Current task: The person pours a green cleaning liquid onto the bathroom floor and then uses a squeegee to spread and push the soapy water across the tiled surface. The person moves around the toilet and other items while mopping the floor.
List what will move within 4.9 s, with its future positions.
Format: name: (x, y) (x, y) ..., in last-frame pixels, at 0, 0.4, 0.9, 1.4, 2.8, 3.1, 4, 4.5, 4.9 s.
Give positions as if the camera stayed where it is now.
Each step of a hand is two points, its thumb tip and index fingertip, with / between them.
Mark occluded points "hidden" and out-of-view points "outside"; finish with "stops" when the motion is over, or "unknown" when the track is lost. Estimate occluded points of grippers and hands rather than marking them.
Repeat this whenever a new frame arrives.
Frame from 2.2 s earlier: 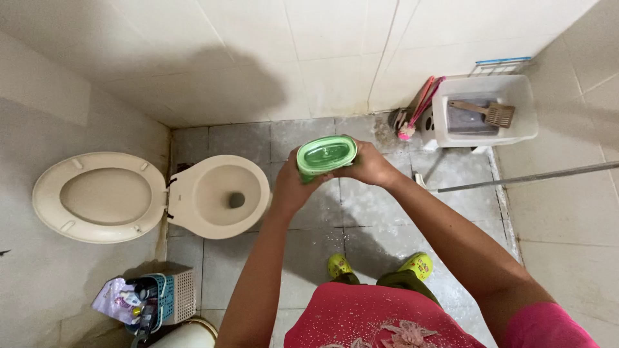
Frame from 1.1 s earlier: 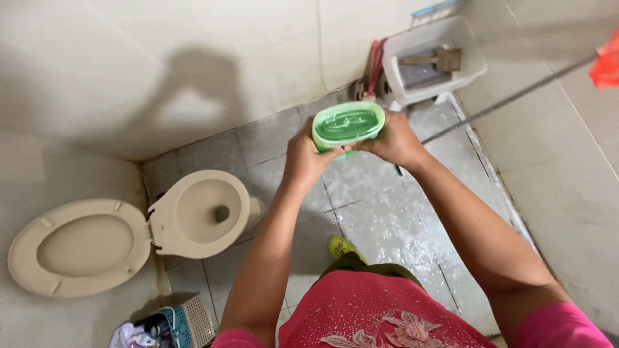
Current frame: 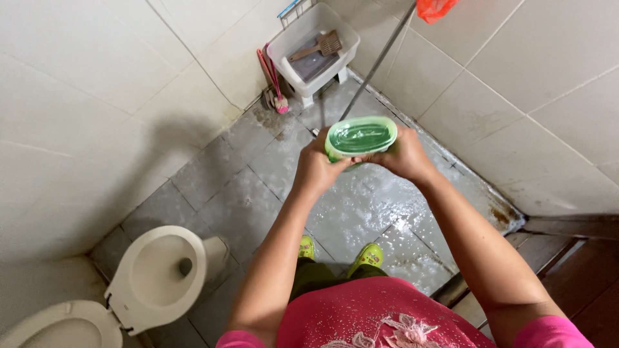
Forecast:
green cleaning liquid bottle: (361, 139) (328, 149) (313, 153) (352, 213) (400, 295) hidden hidden hidden hidden
long-handled floor squeegee: (368, 77) (368, 77) (368, 77) (368, 77) (368, 77) (368, 77) (368, 77) (347, 51) (286, 128)
left hand: (355, 159)/(339, 130) (331, 168)/(315, 141) (305, 146)/(302, 150) (338, 200)/(343, 212) (354, 224)/(358, 222) (345, 202)/(345, 197) (283, 148)/(288, 149) (287, 154)/(289, 158) (287, 132)/(308, 135)
right hand: (352, 159)/(366, 133) (323, 168)/(341, 131) (354, 176)/(397, 179) (378, 221)/(384, 231) (392, 283)/(411, 276) (357, 208)/(359, 203) (406, 39)/(405, 36) (360, 14)/(359, 19) (291, 143)/(289, 141)

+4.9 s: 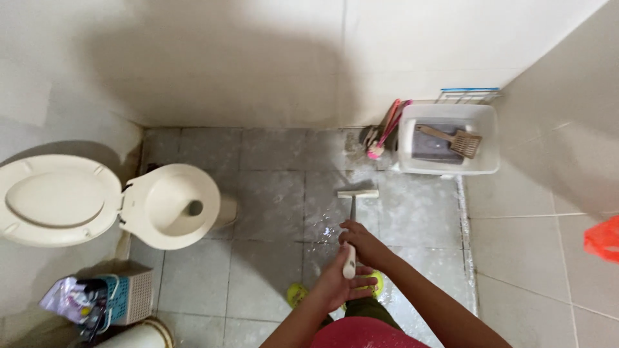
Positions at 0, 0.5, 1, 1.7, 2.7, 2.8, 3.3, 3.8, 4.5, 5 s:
long-handled floor squeegee: (352, 224) (308, 256) (292, 213) (294, 218) (325, 205) (316, 191) (270, 233) (262, 217) (305, 241) (316, 203)
left hand: (347, 247)/(362, 261) (339, 294)/(342, 310) (278, 280)/(286, 282) (273, 283)/(279, 287) (305, 255)/(310, 256) (310, 253)/(316, 256) (266, 286)/(274, 282) (246, 263)/(249, 257) (269, 292)/(280, 284) (320, 258)/(323, 259)
right hand: (344, 247)/(343, 244) (336, 286)/(338, 282) (331, 249)/(337, 235) (335, 255)/(340, 246) (366, 256)/(365, 236) (353, 234)/(353, 219) (271, 280)/(278, 283) (268, 267)/(277, 256) (287, 282)/(284, 271) (323, 262)/(321, 236)

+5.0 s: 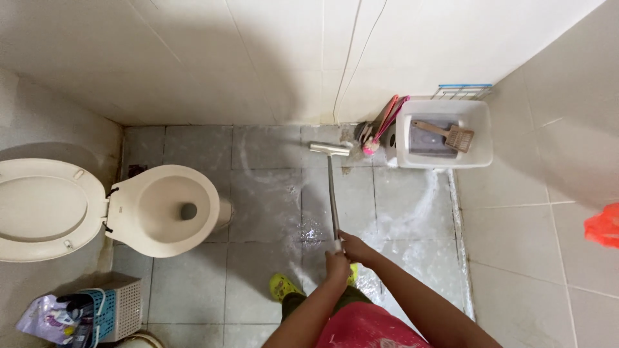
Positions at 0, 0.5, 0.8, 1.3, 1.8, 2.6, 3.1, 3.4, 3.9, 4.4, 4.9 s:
long-handled floor squeegee: (333, 201) (349, 217) (285, 174) (248, 196) (262, 219) (270, 196) (286, 222) (234, 188) (233, 187) (309, 191) (243, 173)
left hand: (333, 255)/(335, 256) (310, 259)/(310, 258) (264, 255)/(271, 256) (221, 249)/(228, 252) (221, 250)/(227, 253) (226, 247)/(231, 250) (222, 250)/(229, 250) (216, 246)/(225, 246) (215, 242)/(223, 241) (239, 225)/(245, 226) (240, 210)/(249, 212)
right hand: (341, 260)/(335, 233) (388, 265)/(385, 246) (318, 209)/(319, 201) (279, 237)/(281, 222) (291, 266)/(294, 252) (298, 245)/(299, 224) (321, 273)/(319, 252) (270, 225)/(268, 211) (272, 224)/(270, 208) (346, 238)/(347, 221) (243, 203)/(241, 202)

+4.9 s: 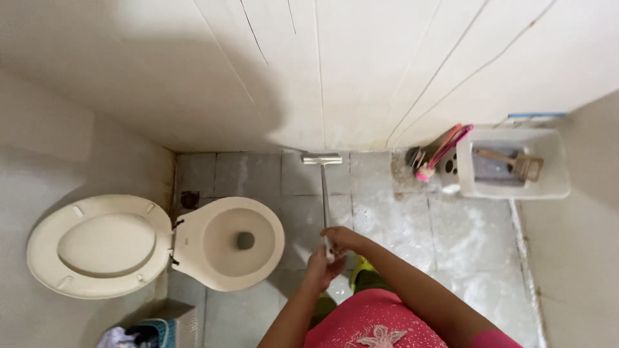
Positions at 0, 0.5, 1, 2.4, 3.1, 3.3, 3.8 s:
long-handled floor squeegee: (325, 208) (306, 264) (358, 297) (411, 343) outside outside outside
left hand: (326, 248)/(334, 249) (265, 309)/(270, 305) (311, 340)/(312, 337) outside outside outside outside
right hand: (328, 240)/(322, 237) (291, 301)/(279, 290) (320, 329)/(321, 317) outside/(369, 336) outside outside outside

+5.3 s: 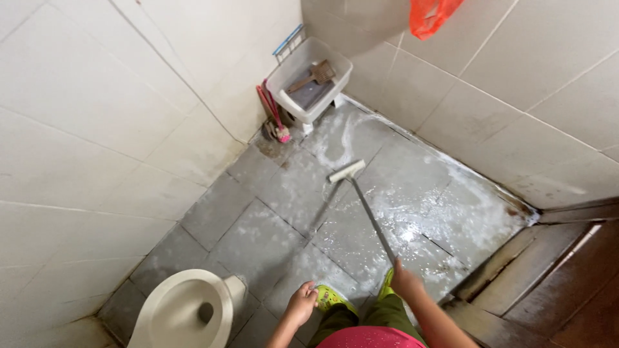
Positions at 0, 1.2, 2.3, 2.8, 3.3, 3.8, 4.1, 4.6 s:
long-handled floor squeegee: (373, 221) (348, 181) (308, 209) (246, 221) (281, 285) (264, 252) (271, 297) (272, 249)
left hand: (316, 290)/(315, 283) (334, 233)/(331, 229) (298, 266)/(297, 262) (284, 268)/(289, 265) (315, 336)/(310, 325) (302, 292)/(291, 287) outside/(297, 346) (277, 308)/(276, 293)
right hand: (396, 271)/(399, 259) (397, 204)/(387, 191) (361, 221)/(350, 207) (288, 238)/(283, 223) (317, 286)/(311, 279) (332, 247)/(329, 242) (321, 260)/(318, 253) (315, 288)/(312, 278)

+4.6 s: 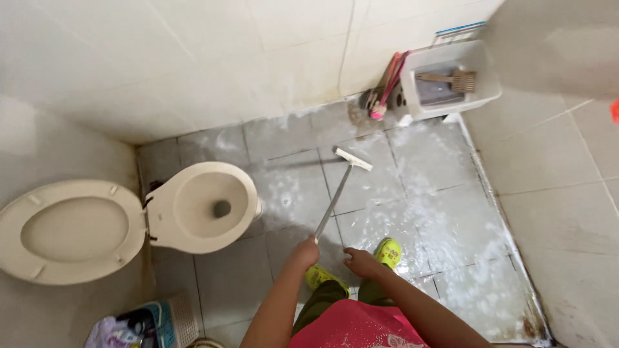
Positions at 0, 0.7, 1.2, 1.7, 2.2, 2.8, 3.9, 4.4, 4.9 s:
long-handled floor squeegee: (334, 202) (409, 204) (456, 184) (474, 214) (417, 161) (376, 158) (334, 200) (277, 187) (275, 173)
left hand: (309, 251)/(312, 238) (389, 236)/(387, 244) (445, 230)/(442, 232) (349, 238)/(342, 241) (392, 220)/(390, 220) (352, 244)/(350, 238) (274, 252)/(279, 253) (282, 225)/(287, 229) (278, 230)/(285, 233)
right hand: (344, 259)/(344, 249) (392, 253)/(380, 229) (430, 221)/(428, 208) (487, 270)/(486, 267) (453, 203)/(448, 189) (414, 192)/(408, 180) (375, 246)/(372, 227) (298, 226)/(301, 212) (313, 207)/(308, 193)

